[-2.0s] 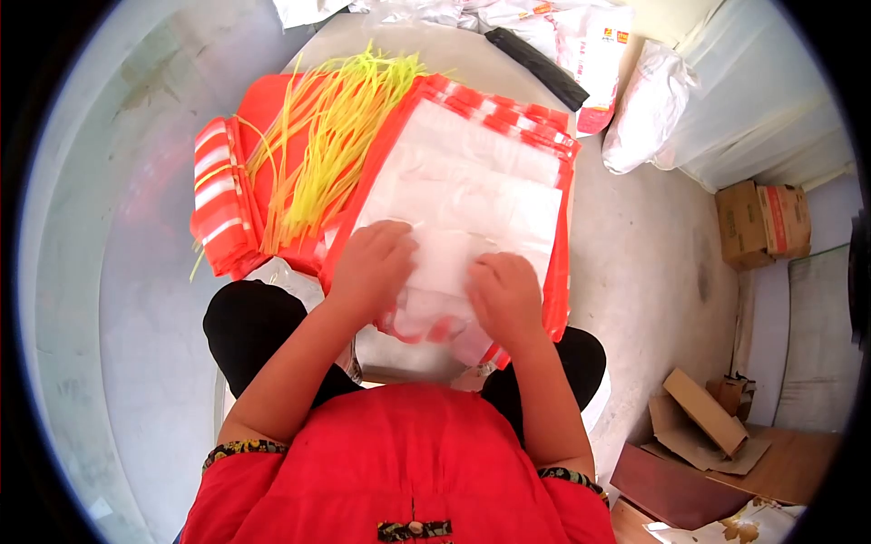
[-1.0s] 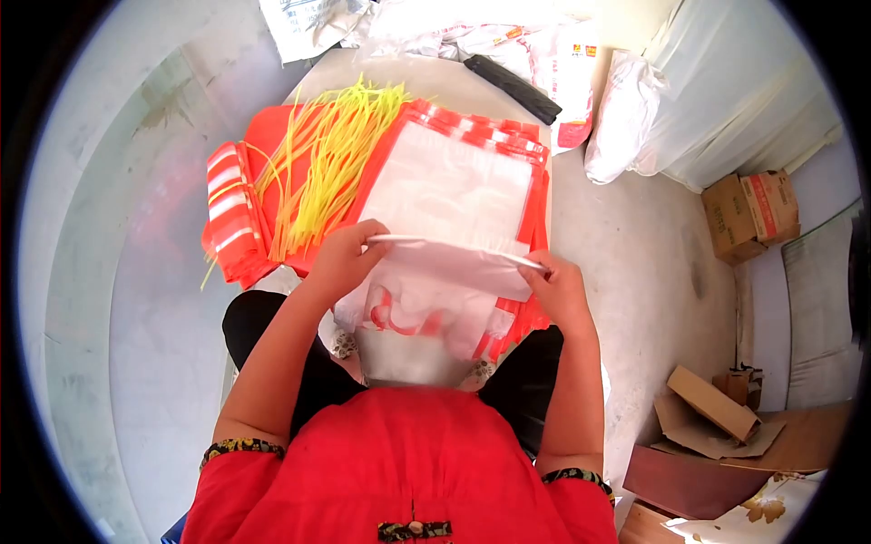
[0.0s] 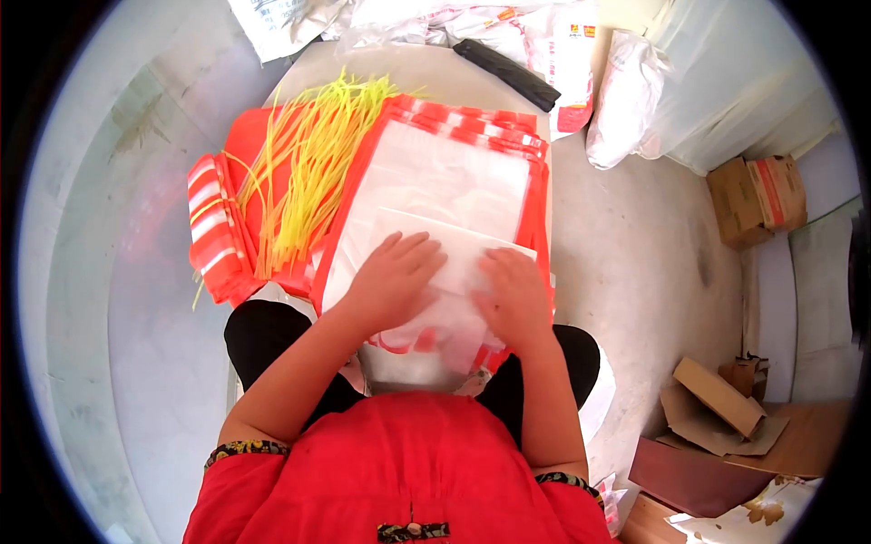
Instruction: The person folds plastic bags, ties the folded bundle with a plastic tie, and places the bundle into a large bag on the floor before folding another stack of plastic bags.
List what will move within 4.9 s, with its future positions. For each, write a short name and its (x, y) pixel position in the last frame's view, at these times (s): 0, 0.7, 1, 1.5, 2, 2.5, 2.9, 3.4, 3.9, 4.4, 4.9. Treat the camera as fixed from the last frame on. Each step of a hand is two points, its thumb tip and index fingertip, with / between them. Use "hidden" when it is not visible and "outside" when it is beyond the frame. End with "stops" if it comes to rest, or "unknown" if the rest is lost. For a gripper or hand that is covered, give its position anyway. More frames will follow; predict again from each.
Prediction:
folded bundle of white plastic bags: (453, 253) (495, 256) (455, 284) (457, 282) (454, 281) (451, 278) (448, 286) (456, 286) (460, 276) stops
left hand: (423, 282)/(435, 247) (422, 288)/(430, 267) (438, 328)/(450, 301) (435, 330)/(445, 306) (444, 331)/(449, 303) (440, 336)/(447, 303) (440, 333)/(444, 302) (445, 336)/(453, 310) (408, 370)/(415, 372) (289, 271)/(279, 253) (291, 271)/(281, 254)
right hand: (494, 282)/(500, 253) (575, 260)/(591, 233) (495, 288)/(498, 261) (491, 282)/(506, 252) (452, 282)/(484, 237) (456, 221)/(479, 173) (447, 278)/(444, 247) (466, 293)/(489, 251) (464, 294)/(471, 256) (470, 294)/(478, 261) (470, 293)/(478, 261)

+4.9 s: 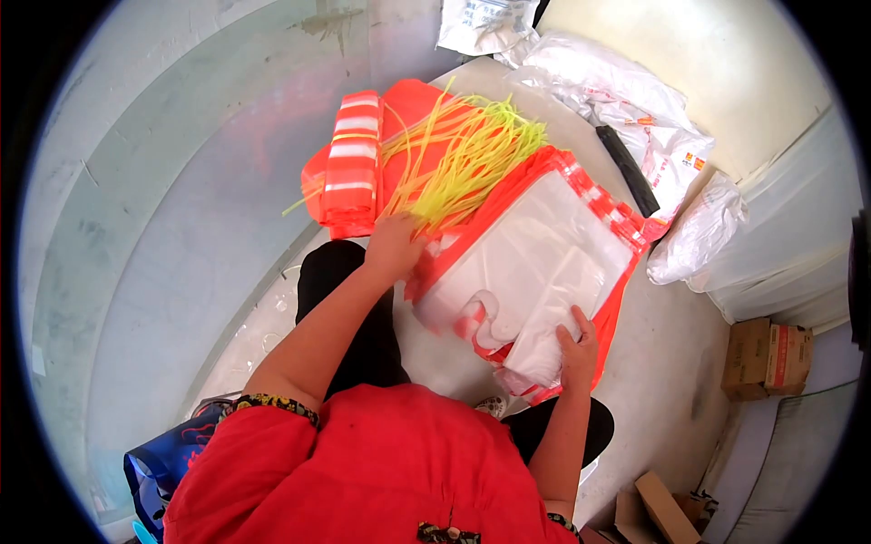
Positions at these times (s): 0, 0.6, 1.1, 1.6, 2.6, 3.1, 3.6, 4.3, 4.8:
folded bundle of white plastic bags: (555, 318) (564, 319) (552, 317) (575, 320) stops
yellow plastic tie: hidden (426, 217) (508, 251) (526, 268) (572, 303) (556, 289) (558, 288) (579, 291) (578, 302)
left hand: (421, 237)/(416, 218) (402, 222)/(436, 230) (514, 317)/(530, 353) (553, 325)/(563, 293) (545, 325)/(558, 300) (535, 295)/(550, 281) (555, 284)/(555, 280) (572, 292)/(571, 289) (575, 297)/(575, 295)
right hand: (559, 329)/(573, 308) (576, 328)/(584, 308) (558, 327)/(563, 301) (575, 330)/(589, 310) (597, 316)/(588, 312) (571, 299)/(563, 288) (556, 303)/(557, 289) (580, 299)/(578, 292) (578, 311)/(575, 304)

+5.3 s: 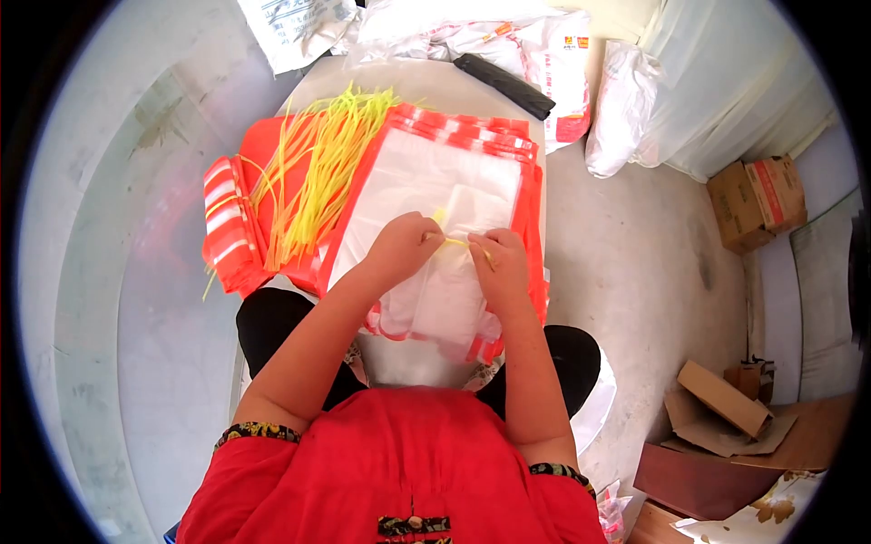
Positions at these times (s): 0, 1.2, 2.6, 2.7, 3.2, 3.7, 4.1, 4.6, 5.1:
folded bundle of white plastic bags: (456, 267) (456, 267) (456, 267) (456, 267) (456, 267) (456, 267) (456, 267) (461, 268) (404, 290)
yellow plastic tie: (456, 242) (443, 246) (461, 244) (462, 246) (459, 250) (458, 253) (459, 257) (459, 261) (409, 280)
left hand: (439, 239)/(434, 240) (426, 242)/(416, 244) (453, 249)/(450, 246) (453, 251)/(451, 246) (449, 257)/(446, 253) (449, 253)/(446, 254) (437, 245)/(433, 245) (439, 289)/(437, 267) (397, 306)/(410, 302)
right hand: (472, 247)/(472, 242) (454, 255)/(462, 255) (462, 256)/(462, 243) (463, 252)/(461, 238) (464, 257)/(461, 243) (467, 263)/(459, 256) (479, 267)/(476, 262) (483, 273)/(498, 241) (452, 313)/(466, 271)

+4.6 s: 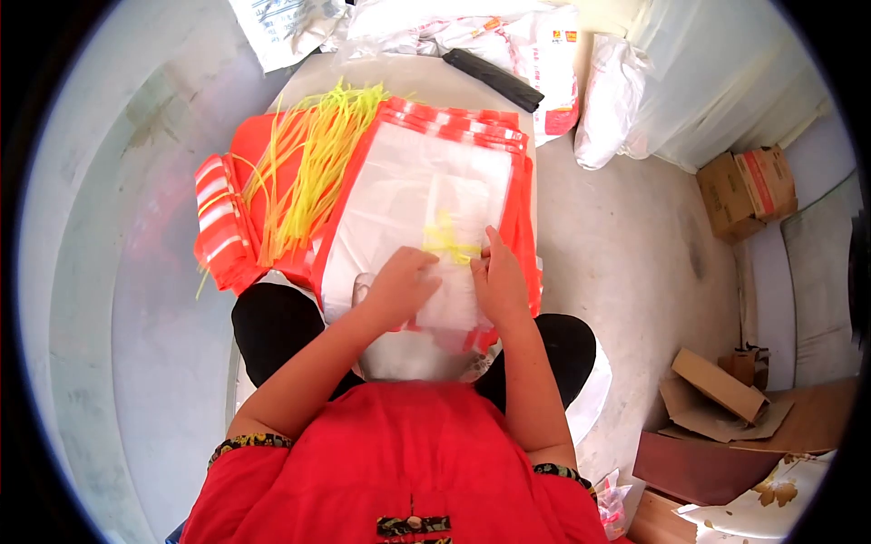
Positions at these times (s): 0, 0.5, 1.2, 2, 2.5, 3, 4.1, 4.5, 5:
folded bundle of white plastic bags: (456, 256) (404, 277) (447, 340) (565, 431) (555, 394) (542, 393) (536, 394) (537, 394) hidden
yellow plastic tie: (453, 250) (403, 270) (454, 338) (571, 415) (557, 392) (544, 390) (537, 395) (538, 394) hidden
left hand: (434, 278)/(431, 256) (392, 296)/(405, 293) (431, 325)/(440, 322) (520, 388)/(525, 388) (513, 389)/(511, 401) stops
right hand: (477, 261)/(491, 229) (447, 302)/(460, 260) (457, 386)/(466, 343) (566, 436)/(572, 424) (545, 420)/(550, 413) (535, 412)/(542, 412) (520, 409)/(530, 408) (525, 408)/(532, 407) (594, 348)/(586, 341)

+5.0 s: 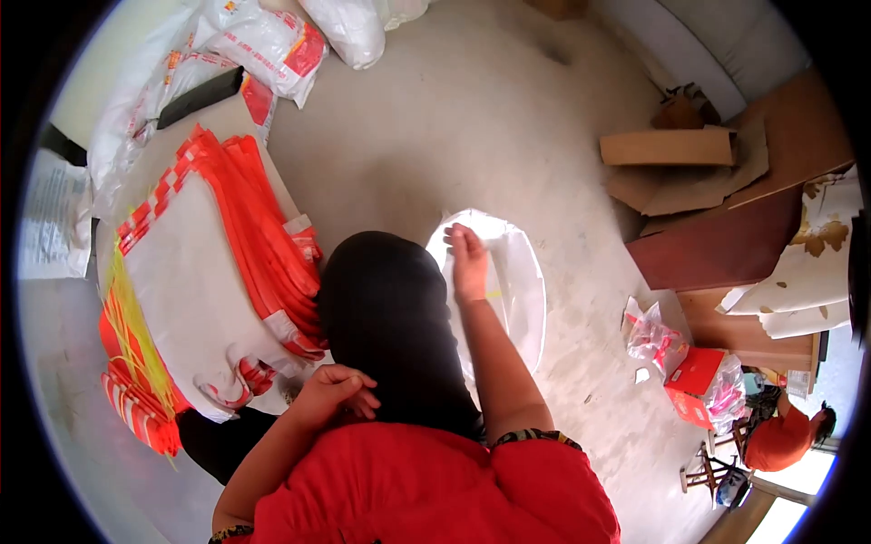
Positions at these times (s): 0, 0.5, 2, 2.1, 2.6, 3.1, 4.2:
flat stack of white plastic bags: (191, 288) (191, 288) (191, 288) (191, 288) (191, 288) (210, 312) (199, 313)
left hand: (356, 377)/(372, 385) (329, 408)/(328, 409) (317, 418)/(319, 411) (318, 414)/(320, 407) (316, 407)/(317, 404) (294, 419)/(300, 412) (184, 390)/(169, 369)
right hand: (449, 238)/(441, 235) (451, 262)/(433, 251) (372, 294)/(366, 284) (331, 320)/(323, 315) (231, 355)/(211, 353) (199, 343)/(199, 338) (204, 361)/(196, 352)

